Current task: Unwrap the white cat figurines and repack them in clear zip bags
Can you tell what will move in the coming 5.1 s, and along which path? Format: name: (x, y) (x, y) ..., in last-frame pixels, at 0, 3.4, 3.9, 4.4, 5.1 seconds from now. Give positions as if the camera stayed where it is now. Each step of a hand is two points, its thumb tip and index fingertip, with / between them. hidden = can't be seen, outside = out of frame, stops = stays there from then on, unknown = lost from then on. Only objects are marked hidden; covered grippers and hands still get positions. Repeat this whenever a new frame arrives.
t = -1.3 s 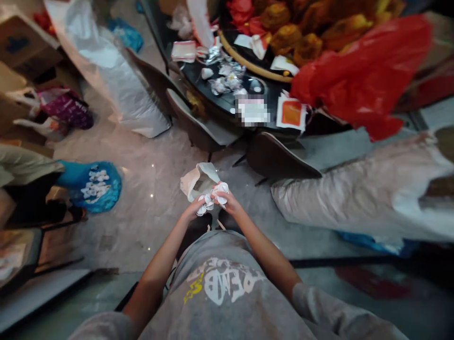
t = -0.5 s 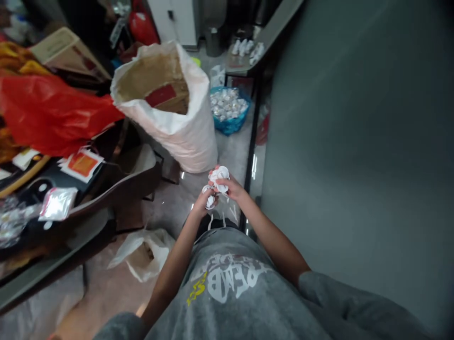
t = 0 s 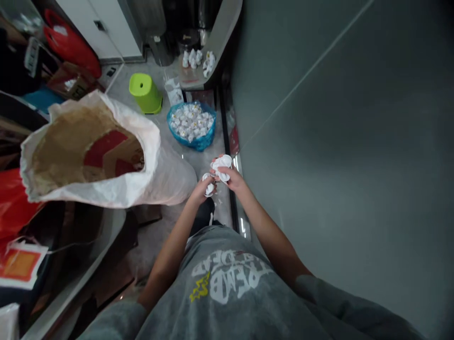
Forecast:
bunch of white cat figurines: (218, 174) (217, 74) (218, 76) (217, 71) (217, 71)
left hand: (218, 177)/(212, 179) (223, 61)/(224, 65) (226, 55)/(226, 58) (179, 70)/(179, 75) (179, 82)/(179, 83)

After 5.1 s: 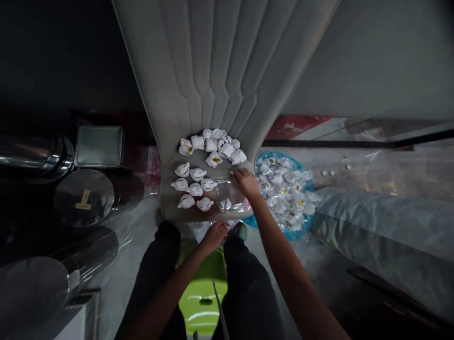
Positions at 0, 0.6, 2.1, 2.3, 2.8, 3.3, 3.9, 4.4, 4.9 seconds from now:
white cat figurine: (214, 160) (214, 160) (214, 160) (214, 161) (208, 161) (213, 165) (213, 170) (212, 168) (211, 172)
round white plug: (235, 166) (234, 162) (236, 155) (242, 158) (237, 150) (249, 156) (227, 180) (236, 180) (218, 196)
left hand: (228, 231)/(229, 231) (219, 233)/(226, 222) (218, 186)/(225, 189) (219, 186)/(224, 181) (214, 179)/(209, 167) (220, 185)/(214, 171) (224, 192)/(216, 176) (225, 192)/(215, 177) (220, 189)/(215, 176)
right hand: (234, 179)/(233, 178) (226, 165)/(224, 157) (233, 157)/(239, 150) (233, 163)/(237, 159) (234, 154)/(232, 144) (247, 156)/(241, 154) (226, 182)/(224, 174) (234, 183)/(232, 177) (218, 194)/(217, 193)

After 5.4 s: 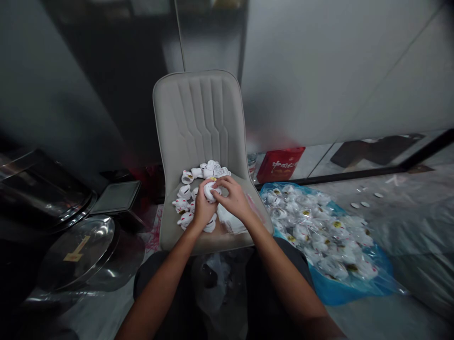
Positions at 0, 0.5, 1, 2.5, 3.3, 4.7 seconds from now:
left hand: (218, 196)/(211, 181) (222, 198)/(216, 183) (218, 196)/(215, 184) (213, 196)/(217, 191) (212, 199)/(215, 188) (213, 185)/(212, 184)
right hand: (213, 190)/(212, 190) (220, 188)/(218, 188) (218, 188)/(216, 189) (226, 192)/(227, 184) (221, 186)/(214, 179) (234, 178)/(230, 172)

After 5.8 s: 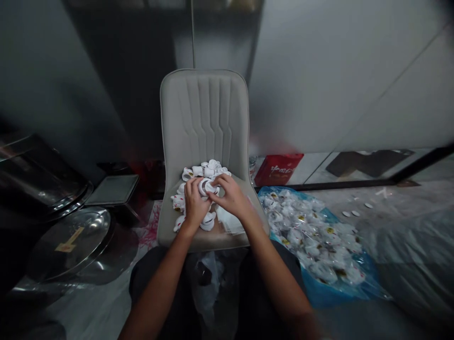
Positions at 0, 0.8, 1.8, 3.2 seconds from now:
left hand: (208, 192)/(204, 179) (211, 191)/(208, 177) (208, 190)/(204, 176) (213, 183)/(204, 179)
right hand: (208, 192)/(210, 188) (209, 188)/(209, 186) (207, 188)/(206, 189) (208, 194)/(212, 178)

